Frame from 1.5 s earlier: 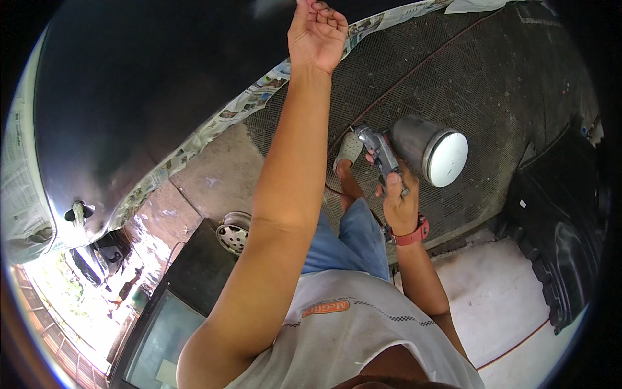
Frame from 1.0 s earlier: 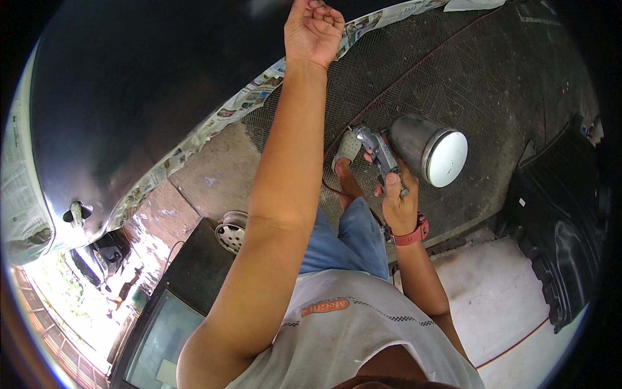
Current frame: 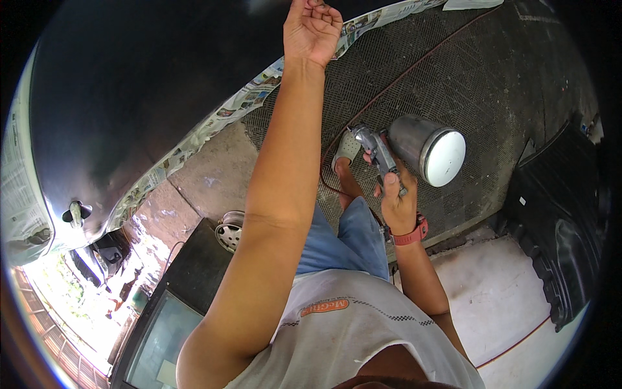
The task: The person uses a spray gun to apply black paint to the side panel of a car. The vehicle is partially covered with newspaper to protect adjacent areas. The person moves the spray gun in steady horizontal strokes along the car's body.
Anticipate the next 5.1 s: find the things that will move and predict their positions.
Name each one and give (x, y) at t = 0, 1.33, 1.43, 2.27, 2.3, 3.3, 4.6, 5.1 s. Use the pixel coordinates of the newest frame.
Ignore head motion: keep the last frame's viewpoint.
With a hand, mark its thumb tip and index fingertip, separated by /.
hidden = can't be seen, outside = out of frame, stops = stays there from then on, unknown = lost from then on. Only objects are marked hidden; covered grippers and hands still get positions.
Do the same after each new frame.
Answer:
silver paint spray gun with cup: (406, 151) (409, 150) (410, 150) (446, 131) (459, 121) (492, 67) (482, 68) (479, 69)
left hand: outside outside/(312, 1) outside/(313, 1) (321, 31)/(331, 33) (321, 26)/(330, 27) (306, 7)/(318, 5) outside outside
right hand: (390, 172)/(385, 148) (392, 168)/(386, 145) (392, 168)/(387, 145) (441, 156)/(426, 120) (449, 148)/(434, 109) (498, 89)/(477, 90) (491, 92)/(464, 80) (489, 93)/(456, 71)

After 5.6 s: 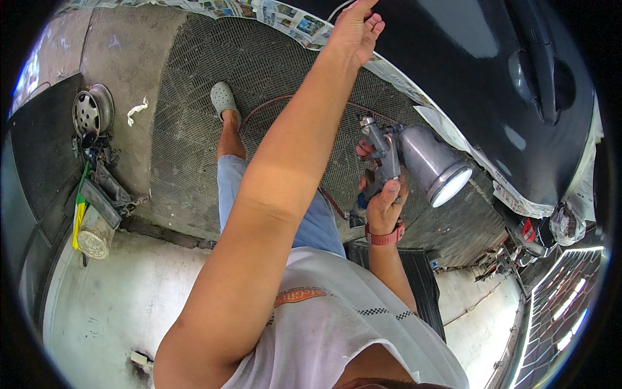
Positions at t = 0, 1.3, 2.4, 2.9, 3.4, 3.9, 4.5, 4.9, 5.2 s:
silver paint spray gun with cup: (404, 160) (435, 133) (447, 164) (448, 160) (447, 159) (446, 157) (451, 160) stops
left hand: outside (364, 37)/(332, 8) (375, 27)/outside (372, 30)/outside (383, 28)/outside (395, 28)/outside (405, 28)/outside (411, 30)/outside (385, 37)/outside
right hand: (396, 179)/(379, 160) (427, 148)/(405, 106) (439, 184)/(424, 130) (440, 181)/(428, 128) (437, 179)/(424, 127) (439, 178)/(424, 124) (442, 183)/(427, 128) (441, 181)/(429, 127) (439, 178)/(431, 127)

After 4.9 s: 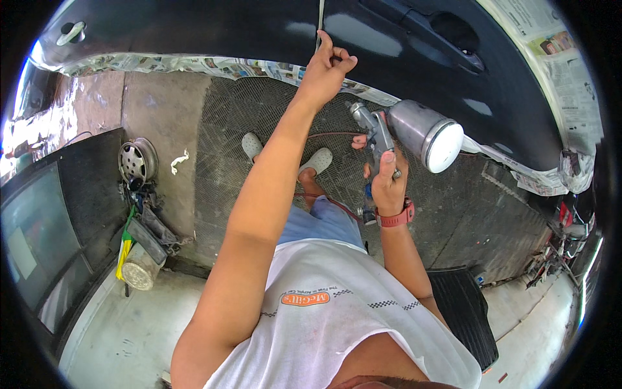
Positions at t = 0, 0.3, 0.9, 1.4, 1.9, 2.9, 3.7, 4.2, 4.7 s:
silver paint spray gun with cup: (399, 134) (399, 135) (367, 118) (336, 96) (324, 88) (320, 75) (327, 78) (339, 84) (312, 93)
left hand: (354, 59)/(323, 31) (344, 70)/(318, 24) (323, 162)/(331, 160) (294, 160)/(306, 155) (282, 154)/(295, 151) (279, 150)/(292, 147) (232, 169)/(236, 157) (202, 164)/(203, 160) (210, 154)/(211, 151)
right hand: (390, 147)/(381, 119) (388, 146)/(381, 118) (349, 128)/(351, 108) (307, 100)/(321, 89) (299, 92)/(296, 90) (289, 82)/(295, 77) (294, 85)/(303, 75) (308, 90)/(320, 78) (282, 101)/(300, 84)

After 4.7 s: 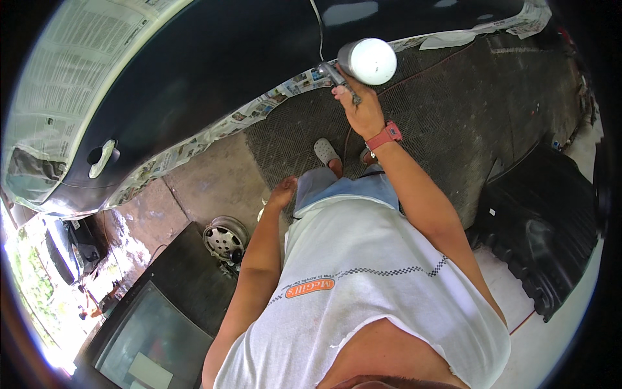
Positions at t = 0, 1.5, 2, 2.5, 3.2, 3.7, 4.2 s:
silver paint spray gun with cup: (352, 70) (374, 50) (393, 41) (412, 22) (423, 23) (417, 26) (413, 31)
left hand: (295, 179)/(293, 178) (293, 182)/(289, 182) (293, 178)/(291, 180) (302, 175)/(299, 176) (316, 172)/(311, 174) stops
right hand: (339, 87)/(338, 71) (363, 64)/(359, 53) (384, 54)/(368, 51) (406, 32)/(386, 36) (418, 35)/(401, 42) (411, 39)/(398, 46) (405, 47)/(394, 40)

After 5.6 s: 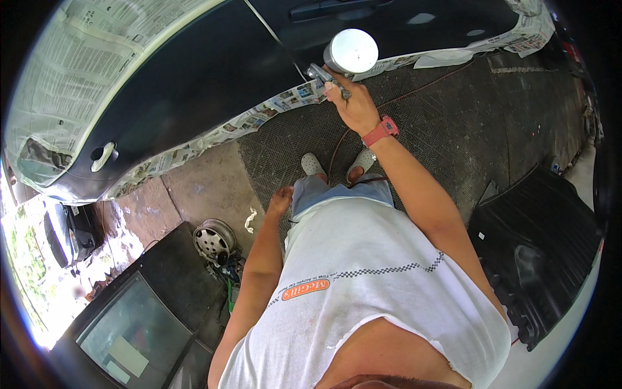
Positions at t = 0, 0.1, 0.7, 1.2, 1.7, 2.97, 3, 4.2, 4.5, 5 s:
silver paint spray gun with cup: (338, 65) (348, 63) (387, 62) (340, 69) (399, 63) (396, 46) (394, 46) (411, 39) (420, 37) (416, 36)
right hand: (327, 85)/(326, 73) (336, 81)/(336, 69) (373, 75)/(372, 66) (331, 88)/(330, 74) (386, 72)/(386, 63) (389, 57)/(377, 65) (385, 58)/(373, 64) (402, 46)/(388, 45) (410, 43)/(396, 43) (407, 42)/(393, 43)

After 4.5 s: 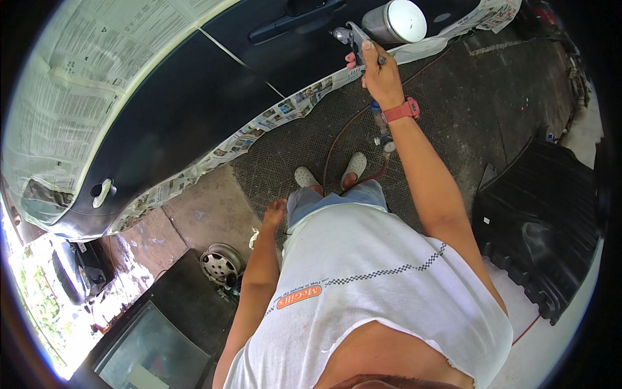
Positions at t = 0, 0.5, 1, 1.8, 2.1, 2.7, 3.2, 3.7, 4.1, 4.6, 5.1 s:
silver paint spray gun with cup: (374, 34) (371, 34) (383, 36) (422, 31) (438, 27) (414, 22) (443, 20) (430, 29) (414, 31) (441, 34) (400, 38)
left hand: (286, 199)/(285, 202) (287, 198)/(285, 200) (284, 200)/(284, 201) (330, 191)/(324, 193) (337, 199)/(333, 201) (348, 192)/(342, 194) (349, 193)/(343, 196) (351, 192)/(346, 195) (346, 199)/(342, 202) (352, 194)/(348, 197) (352, 193)/(344, 196)
right hand: (364, 42)/(353, 45) (361, 42)/(351, 46) (373, 46)/(360, 42) (423, 45)/(410, 43) (436, 37)/(424, 32) (414, 36)/(400, 34) (441, 26)/(427, 31) (427, 42)/(416, 41) (413, 45)/(402, 43) (438, 44)/(426, 48) (399, 50)/(388, 50)

